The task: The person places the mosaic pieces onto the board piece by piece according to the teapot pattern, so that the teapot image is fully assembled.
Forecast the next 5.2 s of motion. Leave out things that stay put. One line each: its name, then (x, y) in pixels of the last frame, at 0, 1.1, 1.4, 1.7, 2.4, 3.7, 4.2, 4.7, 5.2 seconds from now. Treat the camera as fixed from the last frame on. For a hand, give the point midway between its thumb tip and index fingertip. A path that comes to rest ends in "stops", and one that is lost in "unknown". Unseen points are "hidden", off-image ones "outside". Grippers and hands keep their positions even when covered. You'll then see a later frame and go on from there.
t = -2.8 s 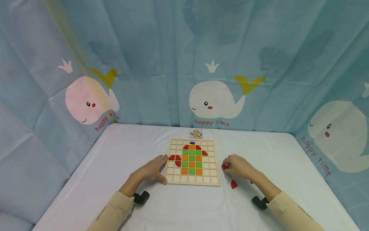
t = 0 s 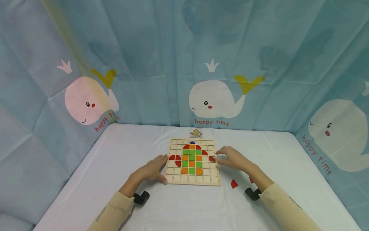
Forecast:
red quarter-circle mosaic piece: (251, 180) (252, 178) (252, 178) (252, 179) (250, 177) (223, 162) (215, 162) (212, 163) (212, 164)
right hand: (214, 159) (245, 181) (248, 183) (248, 183) (246, 181) (219, 166) (209, 166) stops

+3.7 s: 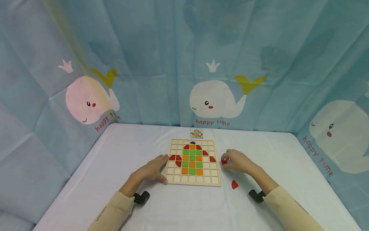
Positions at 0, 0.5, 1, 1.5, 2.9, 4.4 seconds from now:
red quarter-circle mosaic piece: (224, 162) (215, 163) (213, 163) stops
right hand: (219, 166) (210, 167) (207, 167) (208, 167) (230, 188) (233, 184)

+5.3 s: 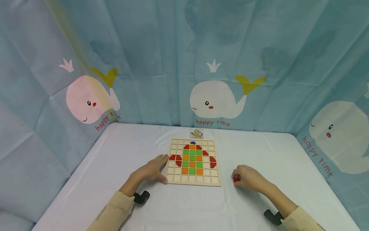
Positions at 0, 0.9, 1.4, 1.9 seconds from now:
red quarter-circle mosaic piece: (236, 180) (228, 167) (225, 165) (217, 164)
right hand: (231, 184) (223, 171) (221, 169) (212, 169)

